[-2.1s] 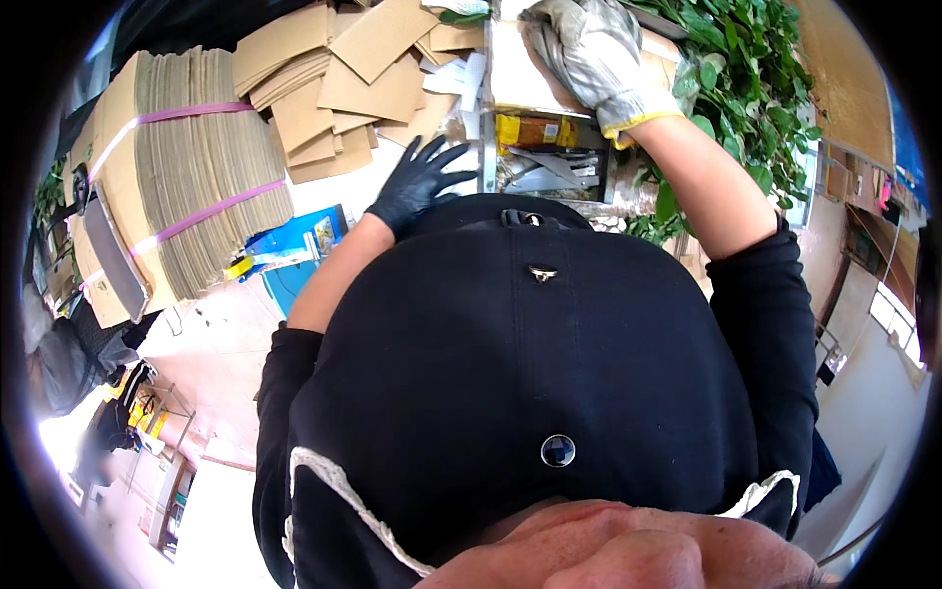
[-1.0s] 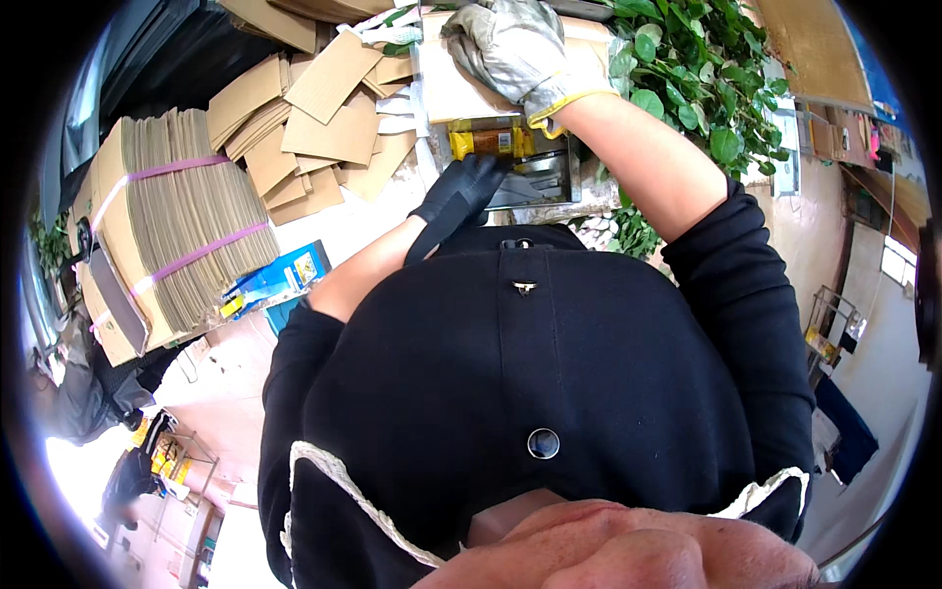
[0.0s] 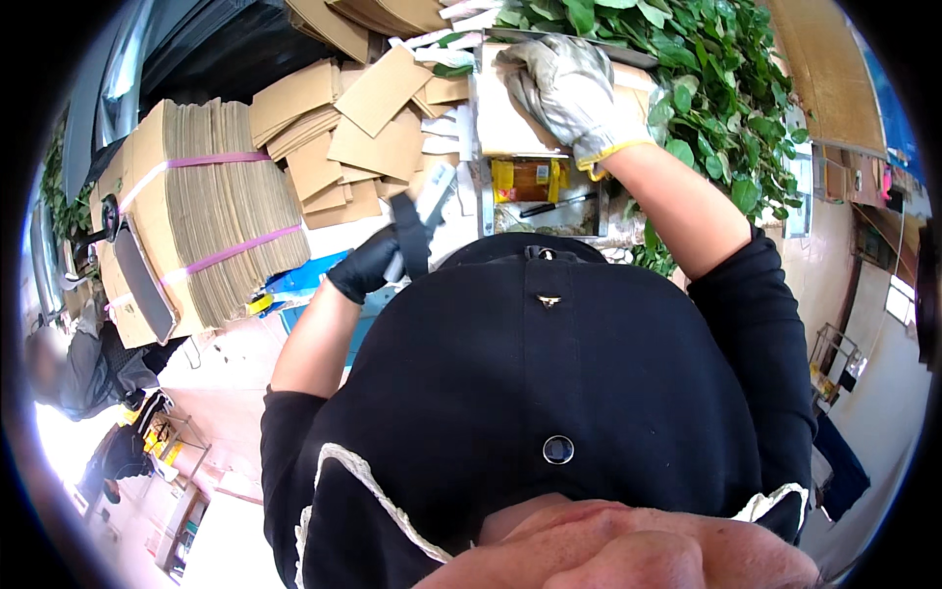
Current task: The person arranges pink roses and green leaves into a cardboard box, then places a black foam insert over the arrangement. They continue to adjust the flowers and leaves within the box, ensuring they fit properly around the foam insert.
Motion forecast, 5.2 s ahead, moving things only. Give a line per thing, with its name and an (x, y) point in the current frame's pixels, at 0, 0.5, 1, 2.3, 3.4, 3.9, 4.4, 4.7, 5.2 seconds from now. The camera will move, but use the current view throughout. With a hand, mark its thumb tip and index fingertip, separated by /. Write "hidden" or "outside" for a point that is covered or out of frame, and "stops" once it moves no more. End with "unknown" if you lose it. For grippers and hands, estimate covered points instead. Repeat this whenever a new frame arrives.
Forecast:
gray stapler: (424, 209) (443, 119) (463, 107) (466, 191) (440, 96) (414, 77) (541, 73) (634, 74) (681, 116)
left hand: (428, 229)/(439, 225) (418, 168)/(448, 102) (446, 136)/(451, 108) (451, 202)/(453, 157) (417, 101)/(438, 67) (399, 95)/(401, 61) (572, 105)/(563, 84) (594, 171)/(612, 108) (588, 159)/(604, 102)
right hand: (516, 70)/(516, 58) (519, 74)/(515, 58) (528, 74)/(514, 60) (540, 74)/(518, 62) (542, 90)/(516, 73) (521, 87)/(516, 71) (676, 109)/(700, 61) (658, 112)/(635, 49) (706, 145)/(671, 116)

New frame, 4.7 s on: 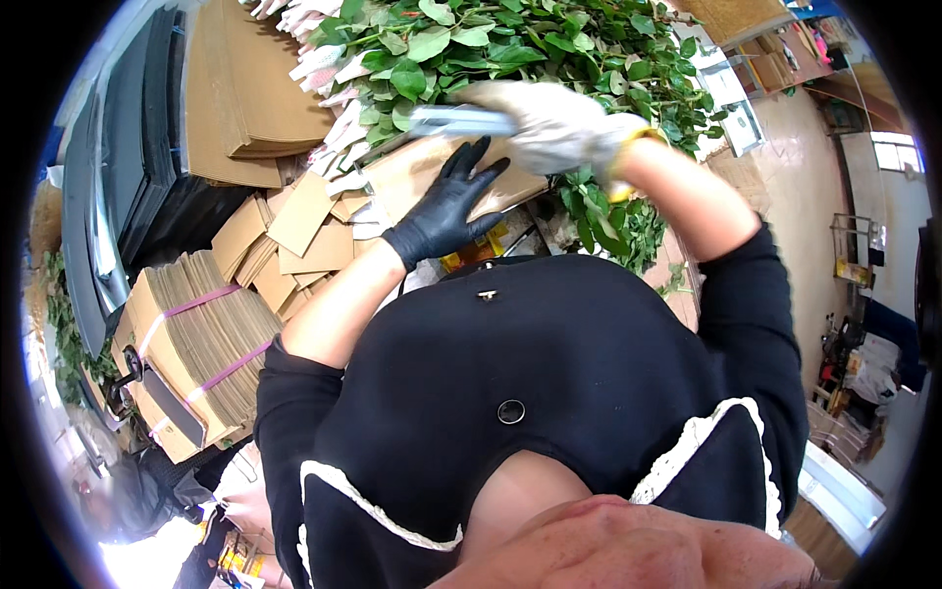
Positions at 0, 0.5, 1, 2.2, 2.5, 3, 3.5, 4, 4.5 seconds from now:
gray stapler: (468, 122) (552, 120) (547, 121) (373, 268) stops
left hand: (498, 211)/(489, 147) (490, 202)/(482, 144) (489, 191)/(474, 131) (418, 345)/(408, 334) (358, 355)/(342, 339) (349, 355)/(347, 335) (498, 83)/(492, 70) (507, 101)/(496, 85) (393, 352)/(397, 351)
right hand: (513, 140)/(466, 94) (594, 132)/(552, 121) (587, 121)/(556, 109) (372, 341)/(365, 331) (325, 366)/(314, 367) (435, 328)/(440, 323) (551, 193)/(544, 190) (540, 232)/(544, 217) (493, 258)/(490, 249)

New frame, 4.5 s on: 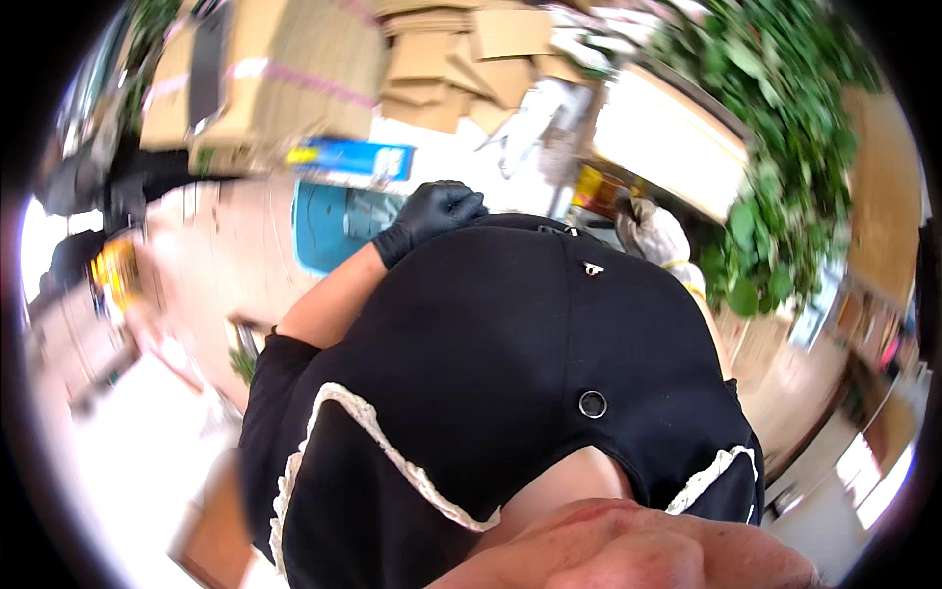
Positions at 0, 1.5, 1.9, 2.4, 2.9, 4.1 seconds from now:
cardboard-wrapped rose bouquet: (670, 144) (657, 140) (675, 138) (735, 156) (808, 316) (616, 477)
left hand: (479, 198)/(479, 201) (611, 85)/(600, 55) (519, 75)/(526, 56) (656, 50)/(665, 87) (803, 209)/(796, 235) (642, 474)/(660, 450)
right hand: (621, 210)/(621, 202) (694, 188)/(696, 157) (596, 167)/(579, 131) (838, 212)/(845, 171) (841, 378)/(865, 375) (567, 509)/(583, 507)

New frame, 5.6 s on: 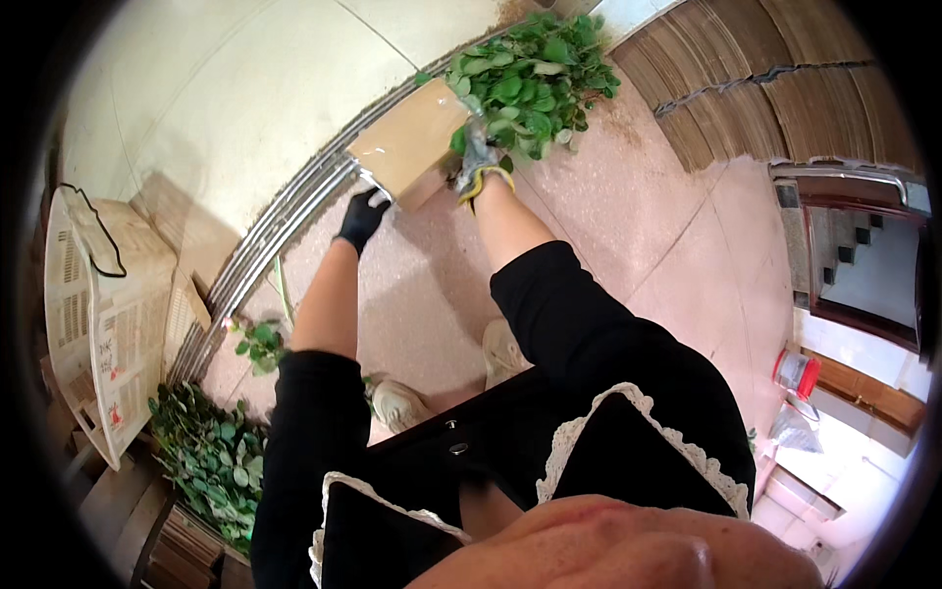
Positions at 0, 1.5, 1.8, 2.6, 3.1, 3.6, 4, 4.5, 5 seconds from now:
cardboard-wrapped rose bouquet: (415, 140) hidden outside hidden hidden hidden hidden hidden hidden
left hand: (387, 200)/(380, 181) outside outside outside outside outside unknown
right hand: (480, 126)/(482, 125) outside outside unknown

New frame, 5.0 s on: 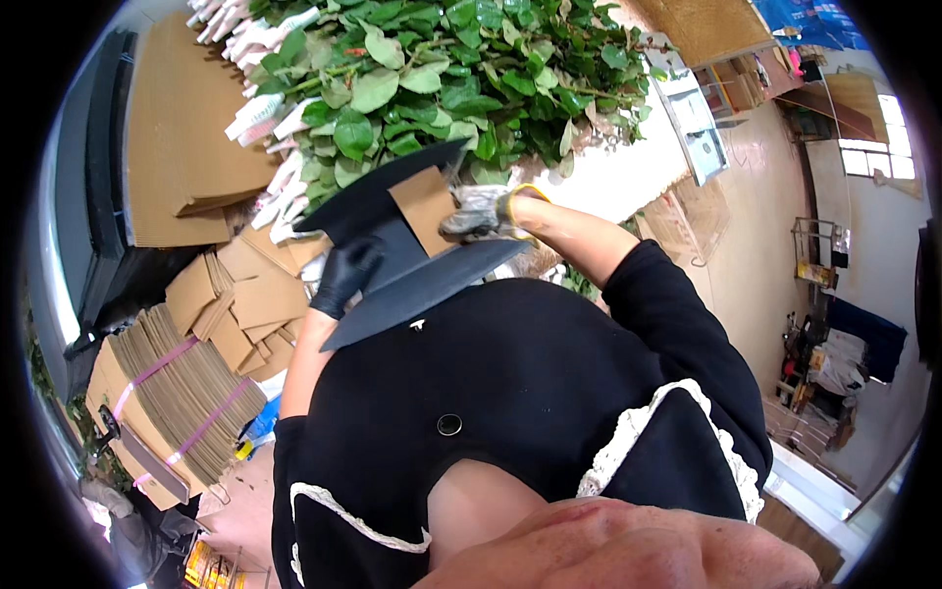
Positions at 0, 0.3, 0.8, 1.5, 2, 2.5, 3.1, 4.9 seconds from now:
black corrugated wrapping sheet: (405, 243) (404, 239) (408, 239) (418, 233) (417, 236) (409, 224) (406, 236) (398, 234)
small cardboard piece: (427, 209) (521, 174) (386, 236) (376, 241) (376, 243) (375, 246) (396, 243) (371, 245)
left hand: (385, 259)/(383, 247) (387, 271)/(383, 225) (371, 265)/(363, 230) (397, 280)/(396, 223) (398, 281)/(397, 223) (389, 265)/(387, 221) (416, 252)/(406, 208) (229, 104)/(243, 82)
right hand: (438, 230)/(438, 228) (541, 199)/(545, 197) (408, 250)/(418, 239) (399, 248)/(423, 253) (399, 258)/(427, 254) (411, 274)/(402, 263) (395, 198)/(369, 159) unknown

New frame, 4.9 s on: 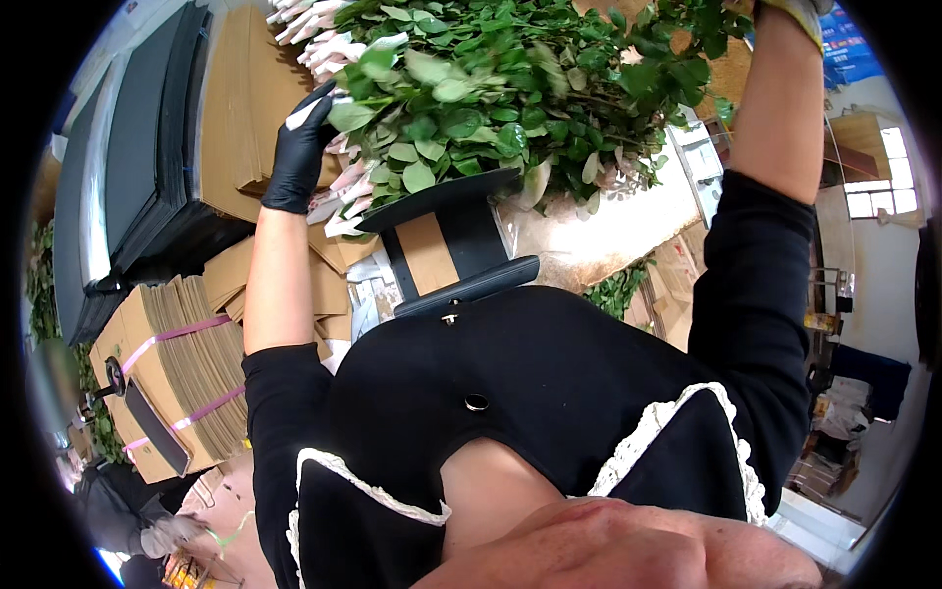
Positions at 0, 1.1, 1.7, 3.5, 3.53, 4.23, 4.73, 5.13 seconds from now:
bunch of pink roses: (500, 81) (498, 44) (481, 94) (515, 102) (523, 92) (650, 68) (590, 92) (594, 129)
white mesh bud sleeve: hidden hidden hidden (319, 336) (289, 349) hidden hidden hidden
white mesh bud sleeve: hidden (505, 19) (476, 156) (506, 159) (511, 149) (289, 328) hidden hidden
left hand: (324, 97)/(336, 83) (396, 29)/(398, 6) (328, 95)/(330, 72) (317, 378)/(306, 391) (316, 377)/(298, 389) (299, 331)/(278, 339) (510, 89)/(504, 50) (566, 96)/(559, 36)

